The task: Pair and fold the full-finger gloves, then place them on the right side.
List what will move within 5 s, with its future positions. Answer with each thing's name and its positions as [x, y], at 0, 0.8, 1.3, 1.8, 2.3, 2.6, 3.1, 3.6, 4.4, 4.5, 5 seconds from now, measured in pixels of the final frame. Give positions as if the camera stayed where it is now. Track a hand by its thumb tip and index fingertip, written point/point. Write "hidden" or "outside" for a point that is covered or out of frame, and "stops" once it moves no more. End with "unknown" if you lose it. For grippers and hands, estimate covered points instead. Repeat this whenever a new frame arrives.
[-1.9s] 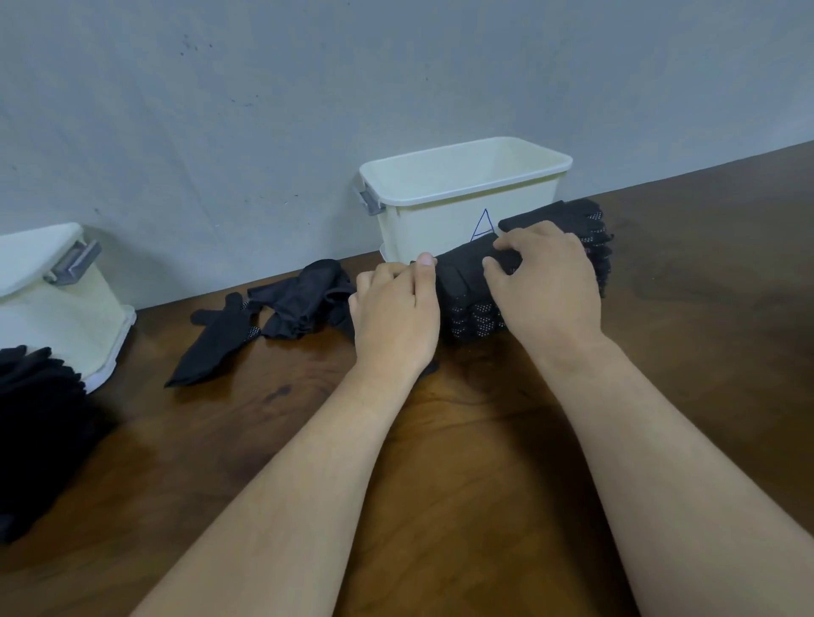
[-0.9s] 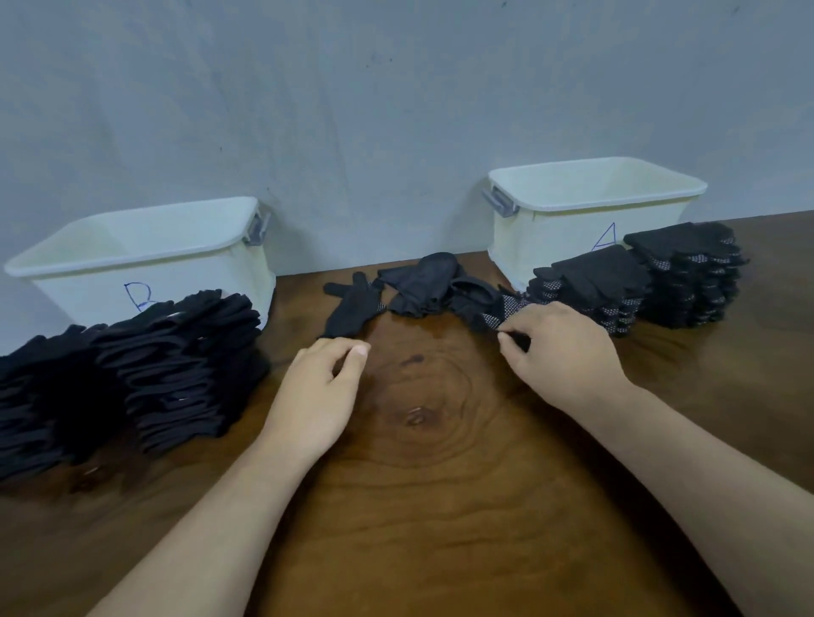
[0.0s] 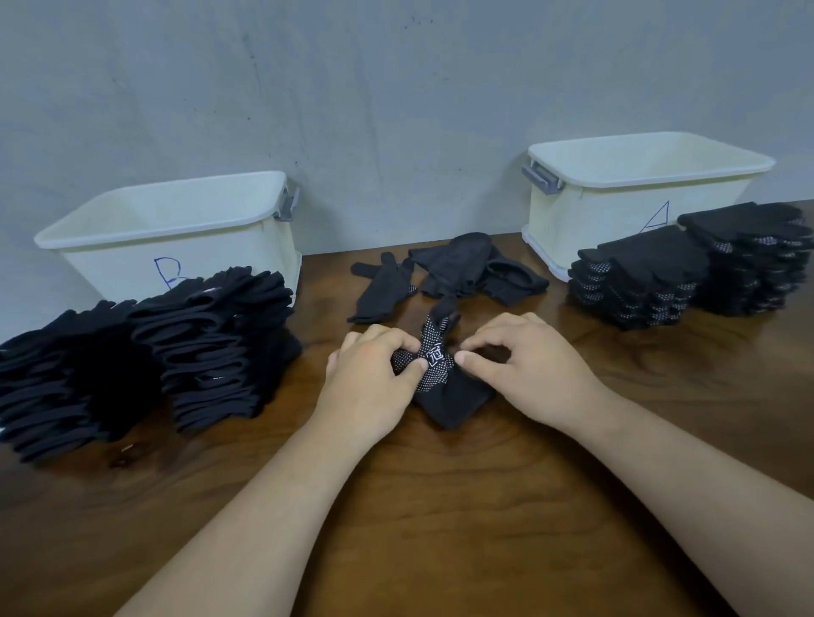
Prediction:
black dotted full-finger glove: [443, 369] [452, 373] [461, 383] [454, 389] [460, 403] [473, 398] [475, 408] [469, 411] [435, 412] stops
black dotted full-finger glove: [383, 288] [383, 288] [383, 288] [383, 288] [383, 288] [383, 288] [383, 288] [383, 288] [375, 282] [390, 254] [396, 301]
left hand: [423, 355]/[421, 344] [419, 347]/[404, 328] [428, 360]/[437, 325] [433, 366]/[412, 309] [420, 358]/[428, 337] [453, 379]/[452, 338] [458, 416]/[436, 332] [440, 379]/[424, 323] [355, 303]/[351, 343] [350, 296]/[353, 324] [340, 257]/[363, 266]
right hand: [457, 353]/[459, 347] [481, 346]/[462, 331] [473, 349]/[465, 315] [460, 373]/[440, 334] [441, 399]/[437, 335] [446, 407]/[440, 321] [471, 396]/[451, 325] [478, 390]/[453, 328] [390, 276]/[375, 260] [410, 235]/[387, 219] [369, 252]/[361, 209]

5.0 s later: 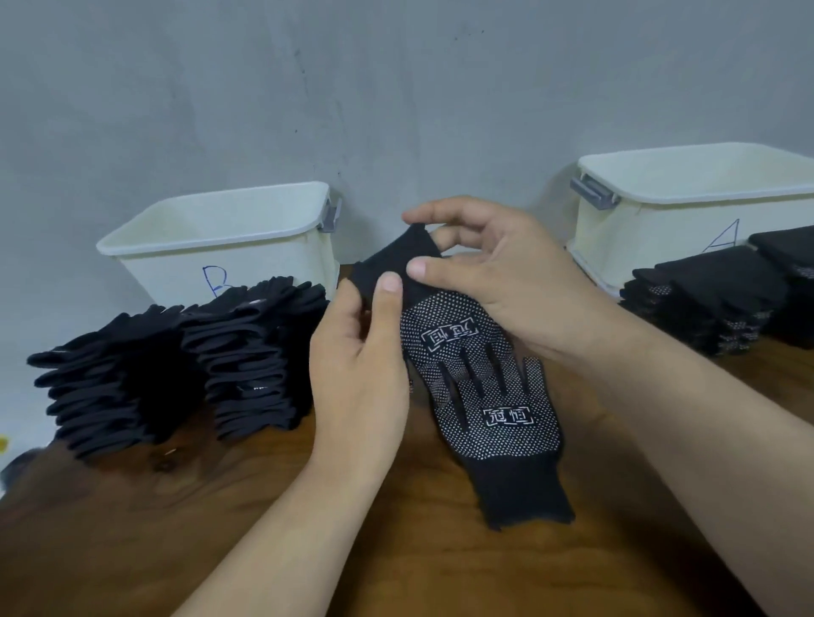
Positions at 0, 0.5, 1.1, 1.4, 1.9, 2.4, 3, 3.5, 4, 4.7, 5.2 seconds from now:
black dotted full-finger glove: [507, 443] [507, 443] [507, 443] [507, 443] [507, 443] [507, 443] [507, 443] [507, 443] [480, 491] hidden hidden
black dotted full-finger glove: [439, 318] [436, 330] [478, 264] [481, 281] [502, 353] [503, 417] [502, 417] [501, 414] [501, 420] [507, 427] [505, 434]
left hand: [389, 275]/[411, 284] [379, 257]/[347, 346] [396, 314]/[416, 321] [406, 316]/[415, 353] [403, 322]/[407, 355] [434, 388]/[444, 380] [433, 363]/[439, 379] [410, 377]/[418, 373] [479, 450]/[446, 391] [511, 469]/[477, 472] [513, 487]/[474, 454]
right hand: [417, 270]/[411, 225] [418, 231]/[428, 271] [496, 189]/[484, 225] [497, 215]/[491, 250] [524, 318]/[507, 328] [523, 485]/[508, 438] [526, 454]/[508, 440] [528, 445]/[511, 438] [532, 451]/[511, 442] [523, 481]/[524, 479] [492, 443]/[463, 401]

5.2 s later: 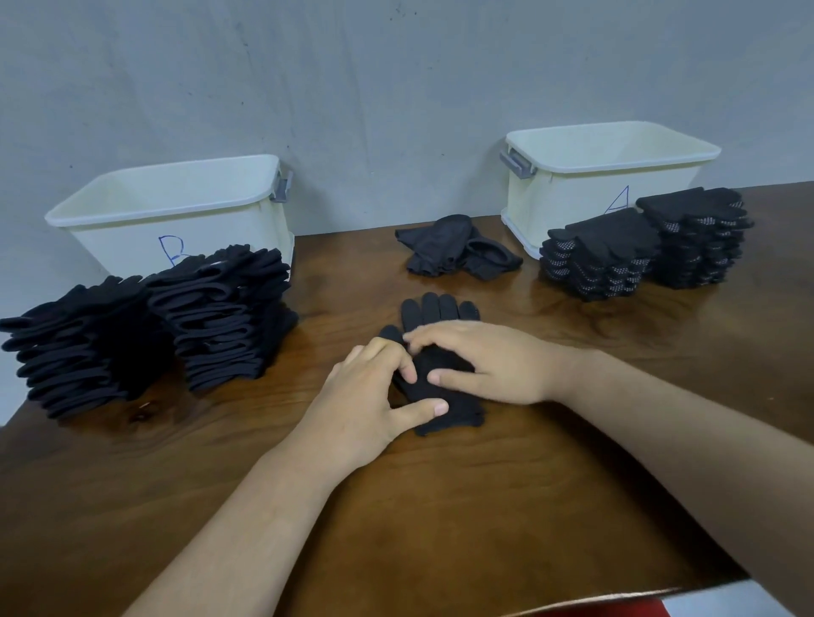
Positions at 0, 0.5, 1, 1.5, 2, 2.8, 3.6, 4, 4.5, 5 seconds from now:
black dotted full-finger glove: hidden hidden hidden hidden hidden hidden hidden hidden [468, 366] [521, 330]
black dotted full-finger glove: [439, 363] [442, 360] [445, 359] [441, 355] [439, 342] [456, 347] [458, 359] [466, 352] [466, 340] [488, 316]
left hand: [444, 400]/[414, 380] [444, 397]/[414, 382] [450, 395]/[438, 367] [458, 426]/[446, 411] [449, 387]/[442, 385] [441, 356]/[433, 359] [455, 372]/[459, 349] [443, 348]/[442, 341] [405, 303]/[436, 298] [430, 316]/[442, 296]
right hand: [430, 372]/[407, 343] [456, 305]/[431, 296] [475, 379]/[467, 378] [476, 381]/[465, 374] [465, 402]/[443, 356] [462, 347]/[455, 314] [481, 353]/[450, 349] [458, 358]/[448, 353] [481, 313]/[466, 304] [492, 319]/[489, 283]

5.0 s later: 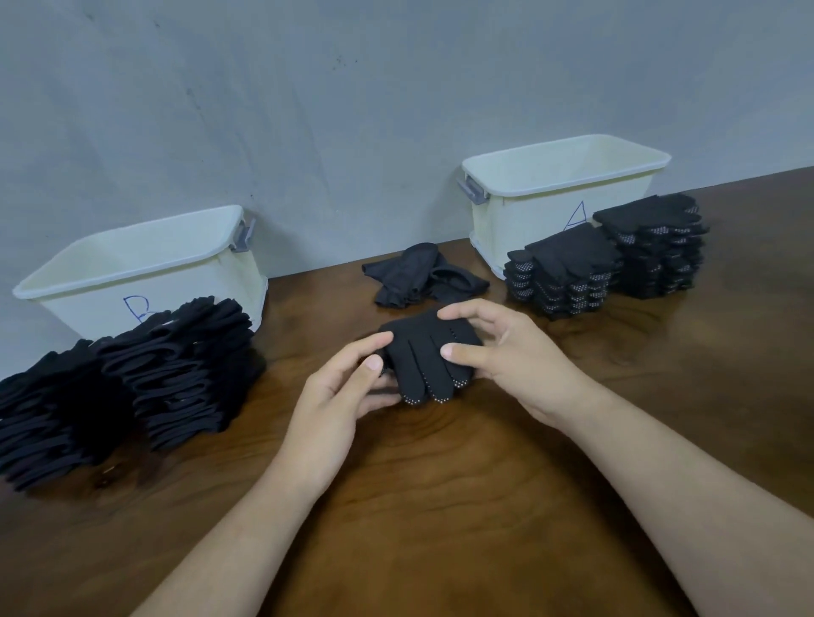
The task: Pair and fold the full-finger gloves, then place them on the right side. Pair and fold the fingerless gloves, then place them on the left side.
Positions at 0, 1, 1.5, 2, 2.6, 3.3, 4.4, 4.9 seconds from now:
black dotted full-finger glove: [429, 355] [581, 234] [573, 238] [554, 245] stops
black fingerless glove: [403, 274] [403, 274] [403, 274] [408, 272] [384, 356] [383, 368] [334, 411] [334, 411]
black fingerless glove: [457, 284] [457, 284] [457, 284] [457, 284] [440, 281] [433, 281] [417, 279] [360, 314]
left hand: [377, 357]/[392, 334] [549, 238]/[542, 223] [538, 241]/[532, 235] [426, 302]/[419, 282] [367, 345]/[375, 349] [354, 346]/[372, 360] [358, 327]/[356, 339] [346, 303]/[355, 296]
right hand: [446, 352]/[440, 316] [609, 213]/[603, 207] [599, 228]/[598, 219] [572, 243]/[556, 237] [452, 317]/[436, 303] [452, 287]/[445, 254] [434, 261]/[443, 248] [379, 302]/[358, 284]

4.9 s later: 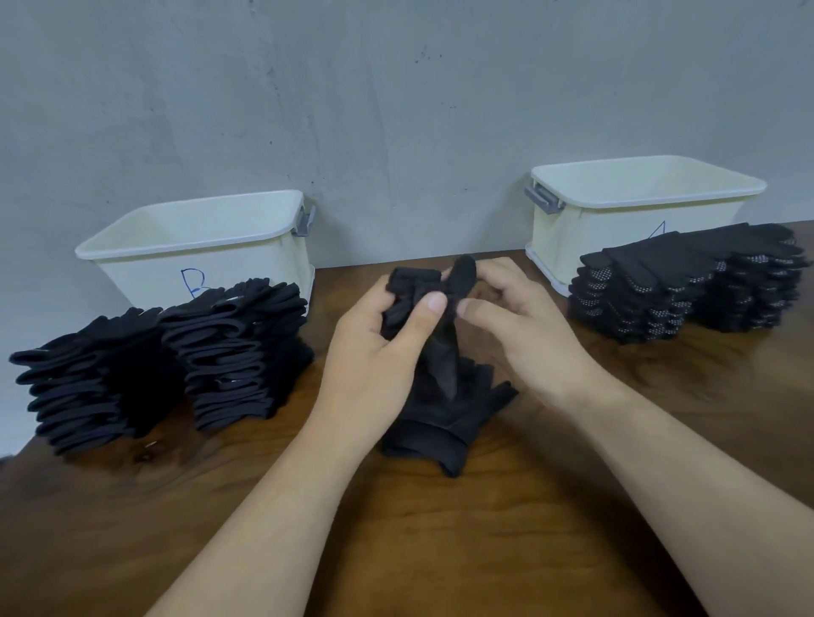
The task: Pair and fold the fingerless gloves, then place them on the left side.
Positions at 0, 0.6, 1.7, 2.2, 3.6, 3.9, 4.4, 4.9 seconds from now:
black fingerless glove: [445, 417] [445, 417] [445, 417] [450, 440] [460, 422] [453, 427] [479, 427] [476, 436]
black fingerless glove: [432, 312] [460, 292] [445, 326] [457, 382] [454, 366] [454, 372] [474, 382] [468, 385]
left hand: [433, 297]/[440, 291] [407, 293]/[399, 304] [367, 321]/[391, 318] [439, 385]/[451, 375] [426, 386]/[426, 333] [426, 384]/[430, 335] [469, 361]/[465, 333] [457, 397]/[469, 349]
right hand: [461, 301]/[440, 279] [494, 259]/[496, 242] [467, 329]/[459, 308] [481, 401]/[453, 351] [478, 382]/[459, 369] [477, 405]/[452, 385] [500, 364]/[472, 348] [480, 405]/[470, 359]

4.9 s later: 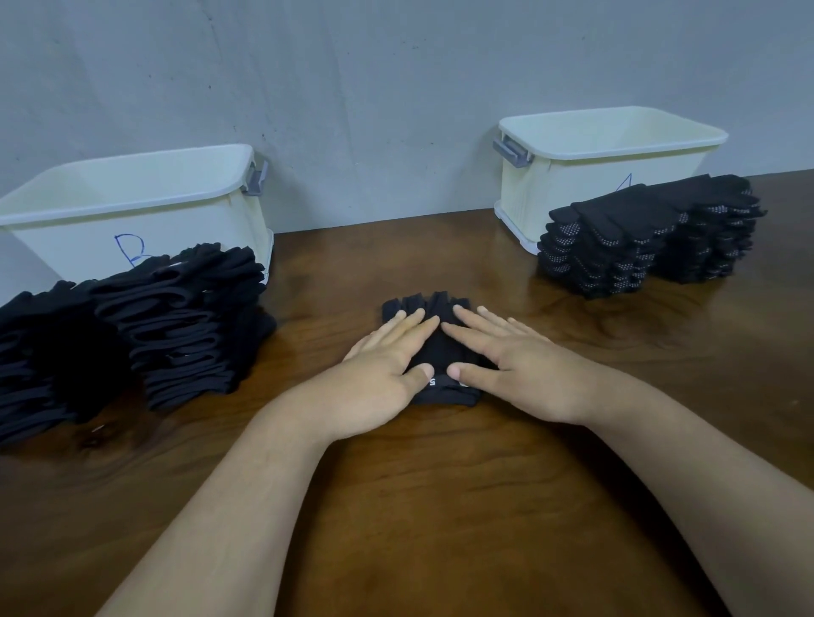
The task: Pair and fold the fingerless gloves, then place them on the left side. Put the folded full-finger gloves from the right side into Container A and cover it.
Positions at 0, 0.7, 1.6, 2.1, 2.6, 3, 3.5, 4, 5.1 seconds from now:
black fingerless glove: [448, 396] [460, 398] [447, 362] [439, 364] [277, 344] outside outside outside hidden
black fingerless glove: [439, 346] [445, 350] [447, 296] [439, 295] [225, 236] outside outside outside outside
left hand: [429, 360]/[439, 310] [456, 373]/[450, 323] [428, 323]/[432, 265] [434, 337]/[414, 251] [272, 314]/[233, 169] outside outside outside [515, 145]/[507, 135]
right hand: [451, 366]/[440, 320] [458, 326]/[473, 316] [480, 280]/[483, 278] [460, 338]/[452, 277] [321, 313]/[298, 206] outside outside [34, 271]/[54, 276] [643, 210]/[630, 191]

